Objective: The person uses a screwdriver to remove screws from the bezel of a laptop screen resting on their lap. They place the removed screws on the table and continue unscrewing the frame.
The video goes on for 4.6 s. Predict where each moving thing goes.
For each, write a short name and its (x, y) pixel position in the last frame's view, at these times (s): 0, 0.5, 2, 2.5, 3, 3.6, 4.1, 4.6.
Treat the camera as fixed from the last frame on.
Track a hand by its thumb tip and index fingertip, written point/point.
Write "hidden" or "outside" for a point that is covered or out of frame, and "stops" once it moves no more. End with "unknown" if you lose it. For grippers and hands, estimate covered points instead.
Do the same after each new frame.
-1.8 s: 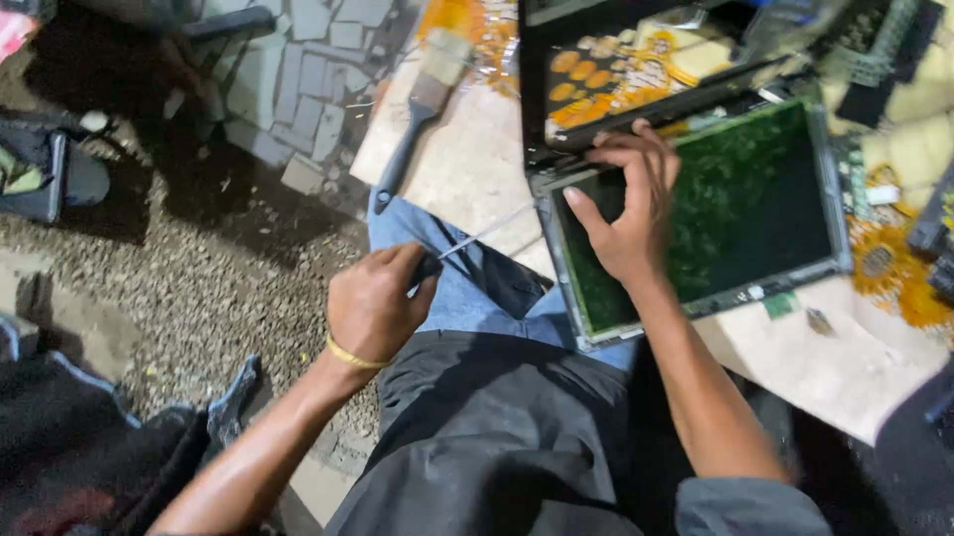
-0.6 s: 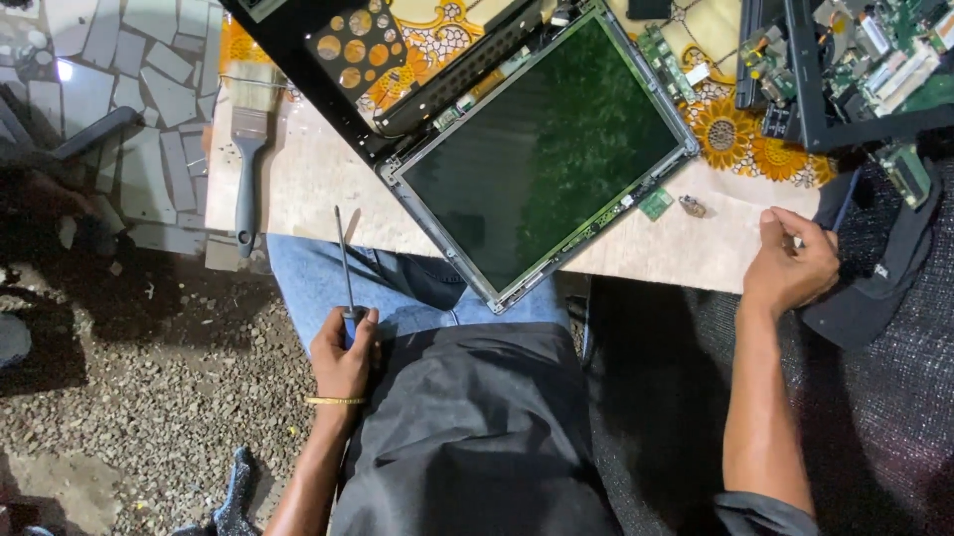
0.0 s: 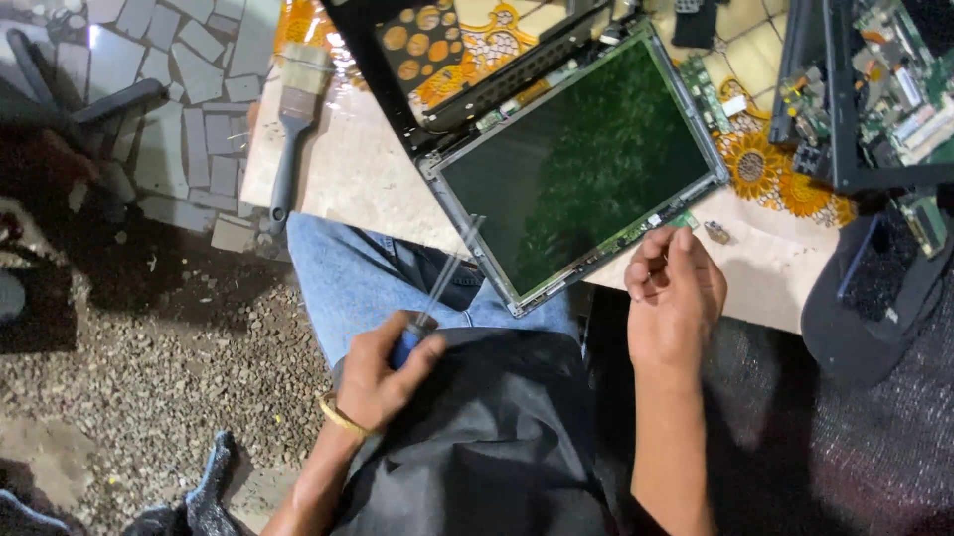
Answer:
blue-handled screwdriver: (428, 313) (487, 357) (471, 354) (467, 348) (462, 341) (455, 336) (450, 328) (450, 321)
left hand: (441, 345)/(430, 338) (470, 399)/(485, 354) (449, 399)/(468, 351) (447, 389)/(464, 342) (442, 382)/(461, 339) (440, 373)/(456, 331) (435, 369)/(447, 326) (439, 361)/(447, 324)
right hand: (685, 230)/(657, 241) (618, 229)/(608, 259) (591, 241)/(599, 275) (581, 240)/(596, 275) (587, 244)/(569, 243) (567, 244)/(566, 249) (796, 262)/(800, 256) (807, 272)/(810, 269)

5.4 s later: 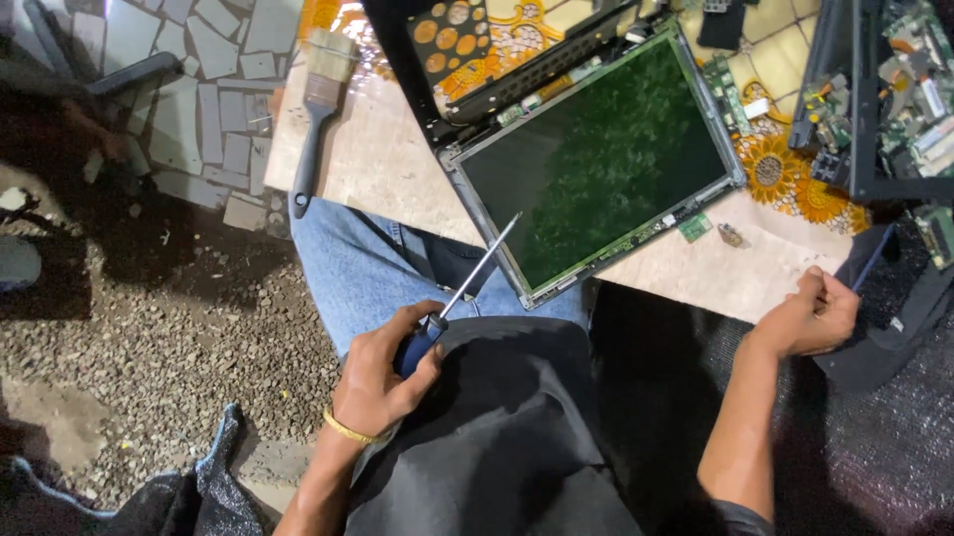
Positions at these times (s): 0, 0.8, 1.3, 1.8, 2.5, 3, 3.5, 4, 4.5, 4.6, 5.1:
blue-handled screwdriver: (446, 311) (375, 325) (350, 200) (355, 189) (359, 189) (360, 188) (339, 183) (349, 187) (342, 193) (330, 150) outside
partly disassembled laptop: (572, 127) (572, 127) (572, 127) (572, 127) (572, 127) (573, 128) (546, 122) (556, 122) (556, 122) (556, 122) (542, 130)
left hand: (440, 347)/(442, 314) (418, 299)/(416, 309) (416, 185)/(432, 191) (417, 189)/(447, 180) (429, 193)/(454, 186) (430, 196)/(453, 185) (403, 178)/(431, 172) (411, 186)/(430, 180) (397, 180)/(397, 166) (376, 114)/(356, 78) outside
right hand: (814, 278)/(814, 273) (819, 268)/(820, 274) (815, 270)/(815, 271) (812, 278)/(815, 277) (599, 291)/(597, 290) (528, 296)/(533, 294) (472, 282)/(471, 285) (724, 251)/(764, 239) (592, 265)/(586, 267) (570, 267)/(558, 276) (538, 276)/(532, 295)

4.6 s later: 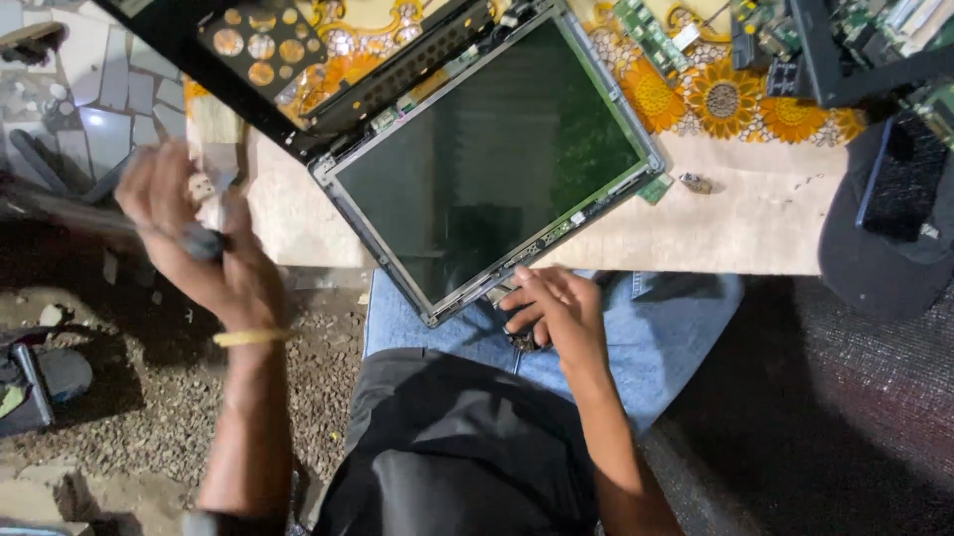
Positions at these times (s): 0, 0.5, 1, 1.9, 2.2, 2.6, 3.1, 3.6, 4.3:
blue-handled screwdriver: (182, 238) (52, 82) (43, 232) (52, 230) (47, 233) (56, 232) (80, 176) (96, 168) (20, 252)
partly disassembled laptop: (459, 122) (440, 138) (346, 166) (348, 163) (349, 164) (350, 163) (380, 137) (392, 143) (385, 146)
small magnet covered with screws: (696, 183) (696, 183) (696, 183) (696, 183) (696, 183) (700, 184) (716, 218) (751, 265) (753, 295)
left hand: (221, 185)/(189, 155) (123, 35)/(102, 58) outside outside/(4, 172) outside/(15, 185) outside/(41, 194) (15, 87)/(28, 75) (43, 79)/(67, 85) (11, 182)/(20, 169)
right hand: (519, 271)/(514, 283) (487, 290)/(488, 310) (432, 312)/(434, 329) (670, 194)/(657, 222) (665, 204)/(681, 158) (690, 197)/(707, 169) (706, 236)/(716, 211) (773, 294)/(754, 243) (752, 320)/(788, 280)

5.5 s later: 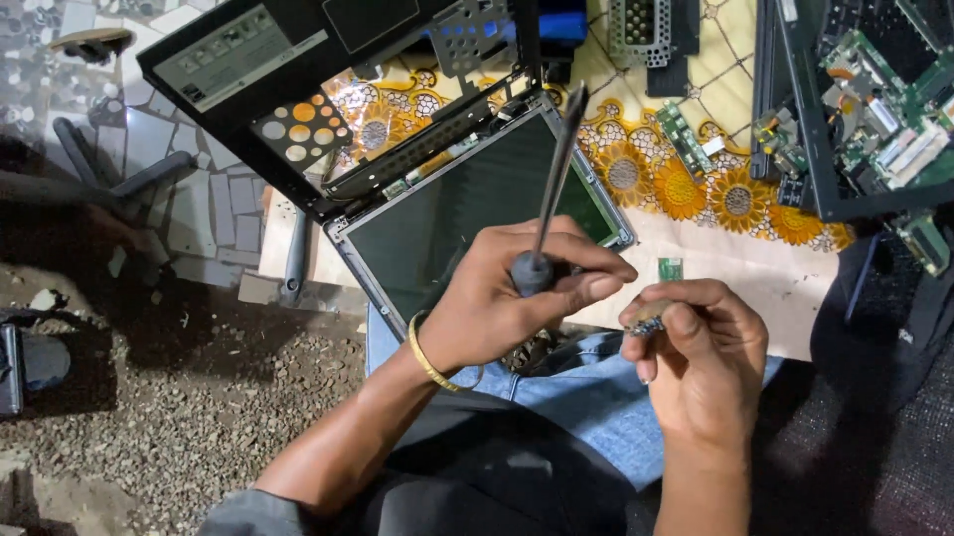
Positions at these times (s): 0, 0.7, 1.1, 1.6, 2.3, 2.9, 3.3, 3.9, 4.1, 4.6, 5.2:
blue-handled screwdriver: (537, 250) (533, 321) (545, 351) (587, 344) (565, 324) (511, 312) (516, 316) (542, 357) (562, 387) (558, 383) (551, 377)
small magnet covered with screws: (647, 317) (666, 346) (679, 375) (691, 397) (745, 263) (738, 258) stops
tiny screw: hidden hidden hidden hidden (646, 377) (588, 344) (618, 337) (660, 326) (673, 323) (680, 319) (674, 312)
left hand: (614, 288)/(626, 270) (645, 365)/(641, 346) (661, 391)/(662, 378) (687, 412)/(698, 394) (639, 375)/(652, 373) (580, 342)/(581, 337) (582, 334)/(584, 344) (530, 400)/(536, 360) (540, 425)/(557, 376) (530, 419)/(551, 371) (525, 416)/(542, 368)
right hand: (673, 310)/(653, 300) (693, 342)/(688, 339) (710, 377)/(702, 367) (703, 408)/(704, 367) (759, 268)/(771, 263) (713, 310)/(716, 298) (582, 343)/(587, 334) (672, 324)/(656, 337) (673, 320)/(663, 321) (683, 323)/(668, 321) (677, 316)/(659, 312)

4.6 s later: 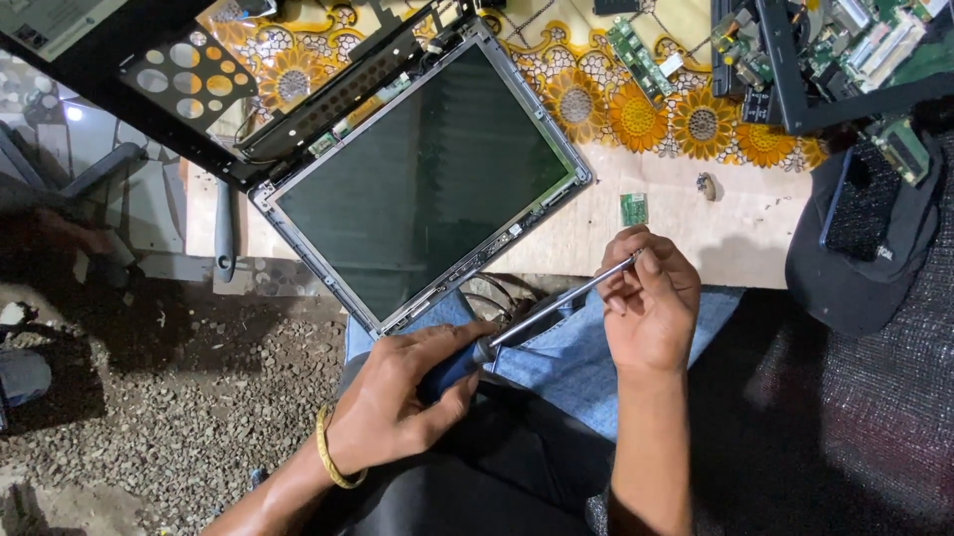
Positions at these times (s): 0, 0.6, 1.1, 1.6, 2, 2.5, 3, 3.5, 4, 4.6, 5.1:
blue-handled screwdriver: (505, 335) (499, 330) (485, 326) (335, 309) (304, 329) (345, 349) (392, 372) (370, 383) (259, 505) (237, 502) (238, 493)
partly disassembled laptop: (389, 141) (389, 141) (389, 141) (388, 150) (415, 171) (436, 192) (462, 187) (457, 197) (447, 197) (425, 191) (418, 195)
tiny screw: (638, 253) (633, 246) (611, 242) (408, 171) (359, 186) (390, 199) (515, 222) (491, 243) (430, 397) (370, 399) (365, 399)
left hand: (476, 377)/(499, 323) (472, 374)/(491, 321) (457, 372)/(481, 322) (332, 358)/(336, 306) (305, 372)/(302, 324) (344, 395)/(367, 337) (376, 418)/(410, 355) (347, 433)/(391, 369) outside/(285, 487) outside/(250, 481) outside/(254, 471)
right hand: (641, 257)/(626, 257) (636, 251)/(617, 249) (590, 281)/(580, 269) (371, 319)/(377, 332) (433, 330)/(424, 349) (486, 367)/(513, 383) (561, 373)/(566, 360) (516, 393)/(509, 353) (491, 395)/(487, 352) (419, 388)/(404, 369) (420, 389)/(404, 395)

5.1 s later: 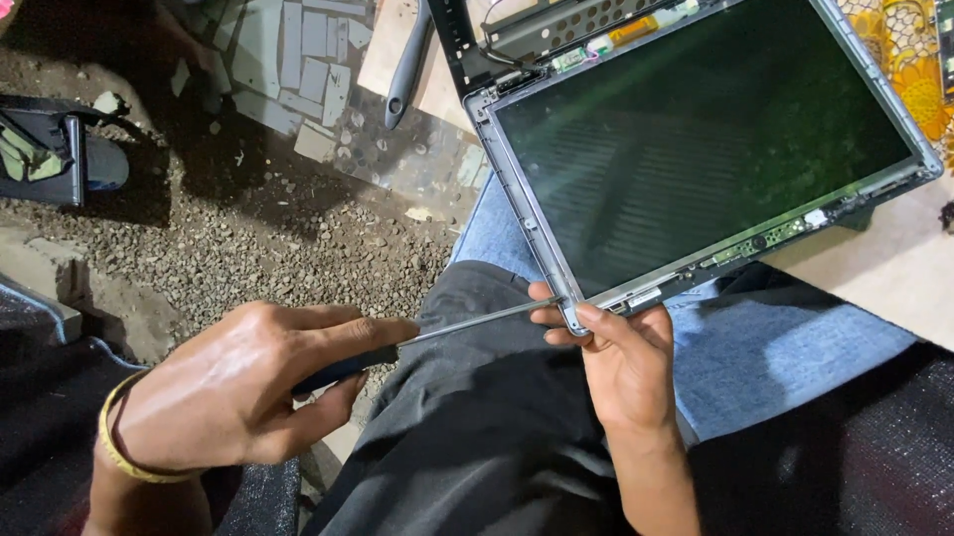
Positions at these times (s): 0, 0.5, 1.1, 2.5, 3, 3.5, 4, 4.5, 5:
blue-handled screwdriver: (402, 344) (404, 341) (408, 345) (436, 343) (437, 344) (438, 349) stops
partly disassembled laptop: (674, 95) (673, 98) (668, 102) (669, 112) stops
left hand: (357, 380)/(419, 328) (358, 378)/(418, 326) (364, 388)/(419, 329) (362, 400)/(413, 339) (380, 405)/(427, 331) (379, 415)/(427, 339) (376, 409)/(426, 334) stops

